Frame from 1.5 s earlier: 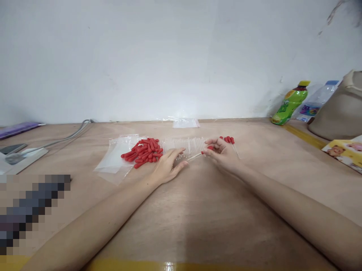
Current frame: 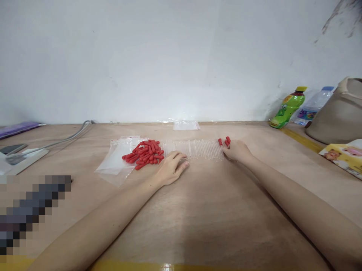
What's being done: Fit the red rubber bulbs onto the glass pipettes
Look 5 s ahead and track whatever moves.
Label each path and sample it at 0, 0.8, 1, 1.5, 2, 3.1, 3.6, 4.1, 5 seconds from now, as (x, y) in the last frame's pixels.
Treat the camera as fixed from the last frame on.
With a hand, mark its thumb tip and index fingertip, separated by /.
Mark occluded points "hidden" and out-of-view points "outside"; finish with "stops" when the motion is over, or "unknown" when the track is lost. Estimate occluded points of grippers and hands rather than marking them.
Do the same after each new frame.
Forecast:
red rubber bulb: hidden hidden (164, 145) (161, 145) (183, 160) (186, 167) (185, 169) stops
clear glass pipette: hidden (204, 158) (205, 158) (203, 158) (200, 162) (197, 168) (198, 170) stops
left hand: (187, 163)/(188, 158) (175, 141)/(172, 141) (170, 149)/(168, 146) (168, 146)/(166, 146) (186, 163)/(181, 161) (190, 170)/(190, 171) (191, 172)/(190, 171) stops
right hand: (222, 145)/(226, 152) (211, 161)/(206, 157) (210, 161)/(205, 158) (210, 161)/(206, 162) (206, 165)/(201, 165) (202, 169)/(199, 173) (203, 171)/(201, 174) (203, 171)/(201, 173) (197, 169)/(203, 178)

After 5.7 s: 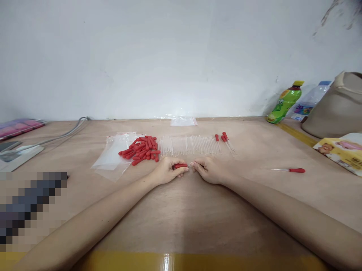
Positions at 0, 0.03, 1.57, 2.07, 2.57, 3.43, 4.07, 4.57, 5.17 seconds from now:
glass pipette with red bulb: (287, 170) (287, 170) hidden hidden hidden (231, 142) hidden hidden (232, 143)
red rubber bulb: (181, 166) (181, 166) (220, 136) stops
clear glass pipette: (193, 166) (193, 166) (225, 147) stops
left hand: (189, 169)/(190, 169) (189, 169)/(190, 169) (187, 166)/(186, 161) (187, 166)/(187, 162) (187, 166)/(187, 162) (187, 166)/(187, 162) (187, 166)/(187, 162) (187, 166)/(187, 163) (166, 149)/(166, 150)
right hand: (193, 164)/(195, 173) (193, 164)/(195, 173) (251, 154)/(259, 155) (270, 163)/(272, 155) unknown

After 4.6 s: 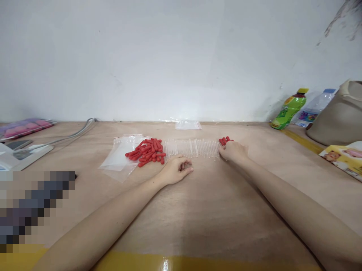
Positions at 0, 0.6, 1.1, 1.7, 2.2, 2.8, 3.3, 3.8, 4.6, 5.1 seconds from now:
red rubber bulb: hidden hidden (166, 147) (187, 159) (187, 161) (189, 163) (188, 164) (188, 166) (234, 138) (232, 141)
clear glass pipette: hidden (204, 154) (202, 155) (200, 158) (199, 162) (199, 164) (200, 164) (199, 166) (239, 146) (237, 149)
left hand: (192, 169)/(192, 166) (172, 152)/(171, 153) (168, 149)/(169, 150) (190, 163)/(186, 161) (192, 165)/(192, 165) (193, 166)/(192, 167) (192, 167)/(192, 165) (193, 169)/(194, 166) (192, 168)/(190, 159) (192, 168)/(191, 159)
right hand: (222, 147)/(224, 149) (209, 155)/(204, 152) (209, 157)/(205, 158) (205, 161)/(200, 160) (203, 163)/(197, 163) (205, 164)/(198, 164) (205, 165)/(202, 167) (201, 166)/(201, 169) (237, 145)/(240, 149) (237, 147)/(239, 149)

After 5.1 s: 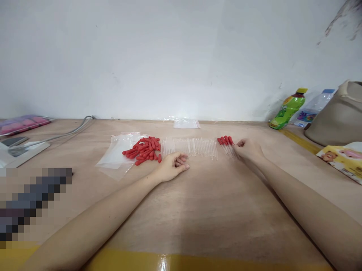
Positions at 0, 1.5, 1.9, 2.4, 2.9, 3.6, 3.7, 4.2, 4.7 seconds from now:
red rubber bulb: hidden (185, 160) (184, 158) (185, 160) (187, 164) (187, 164) (187, 164) (187, 164) (227, 135)
clear glass pipette: hidden (201, 154) (197, 156) (196, 160) (198, 163) (198, 164) (197, 164) (197, 164) (233, 144)
left hand: (189, 167)/(188, 158) (183, 163)/(188, 159) (188, 161)/(187, 161) (188, 161)/(190, 161) (191, 166)/(193, 166) (191, 166)/(191, 166) (191, 167)/(192, 166) (191, 167)/(191, 164) (188, 164)/(189, 157)
right hand: (235, 146)/(237, 149) (208, 156)/(205, 155) (206, 159)/(201, 160) (203, 162)/(199, 165) (204, 164)/(201, 166) (202, 164)/(202, 167) (201, 164)/(201, 168) (201, 165)/(201, 167) (230, 141)/(233, 148)

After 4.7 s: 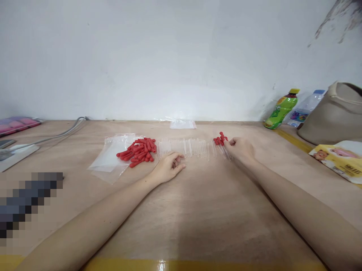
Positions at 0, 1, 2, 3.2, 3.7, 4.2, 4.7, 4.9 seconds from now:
red rubber bulb: hidden hidden hidden (156, 146) (182, 161) (182, 161) (184, 165) (184, 166)
clear glass pipette: hidden (212, 146) (202, 150) (201, 150) (194, 161) (194, 162) (195, 165) (195, 165)
left hand: (185, 165)/(185, 159) (185, 165)/(186, 161) (157, 145)/(152, 144) (161, 144)/(163, 143) (184, 164)/(185, 162) (186, 164)/(187, 162) (188, 169)/(189, 167) (188, 169)/(189, 166)
right hand: (226, 141)/(229, 148) (215, 148)/(216, 153) (208, 156)/(205, 156) (208, 156)/(203, 153) (201, 164)/(199, 164) (199, 164)/(197, 166) stops

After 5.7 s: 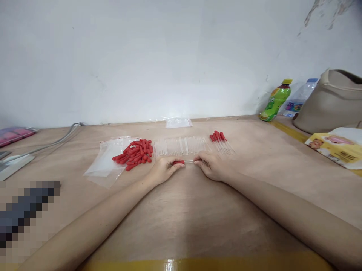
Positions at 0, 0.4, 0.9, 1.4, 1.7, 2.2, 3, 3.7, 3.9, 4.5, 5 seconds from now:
red rubber bulb: (179, 162) (180, 163) (180, 163) (214, 130) (214, 134) hidden hidden hidden hidden hidden hidden
clear glass pipette: (191, 162) (192, 163) (192, 163) (221, 135) hidden hidden hidden hidden hidden hidden hidden
red rubber bulb: hidden hidden hidden hidden hidden hidden hidden (174, 155) (175, 157) (178, 159) (179, 164)
clear glass pipette: hidden hidden hidden hidden hidden hidden (205, 140) (195, 151) (191, 156) (189, 159) (190, 165)
left hand: (183, 164)/(186, 163) (184, 166)/(187, 165) (184, 165)/(185, 159) (182, 164)/(182, 159) (182, 164)/(182, 161) (182, 164)/(182, 161) (149, 146)/(143, 146) (175, 155)/(175, 152) (179, 160)/(180, 157) (181, 161)/(182, 158) (182, 165)/(184, 165)
right hand: (197, 162)/(195, 164) (195, 162)/(194, 165) (196, 162)/(196, 165) (217, 136)/(220, 141) (217, 141)/(219, 146) (208, 143)/(211, 147) (208, 145)/(210, 146) (203, 154)/(200, 155) (200, 158)/(197, 159) (195, 161)/(195, 165) (197, 165)/(195, 167)

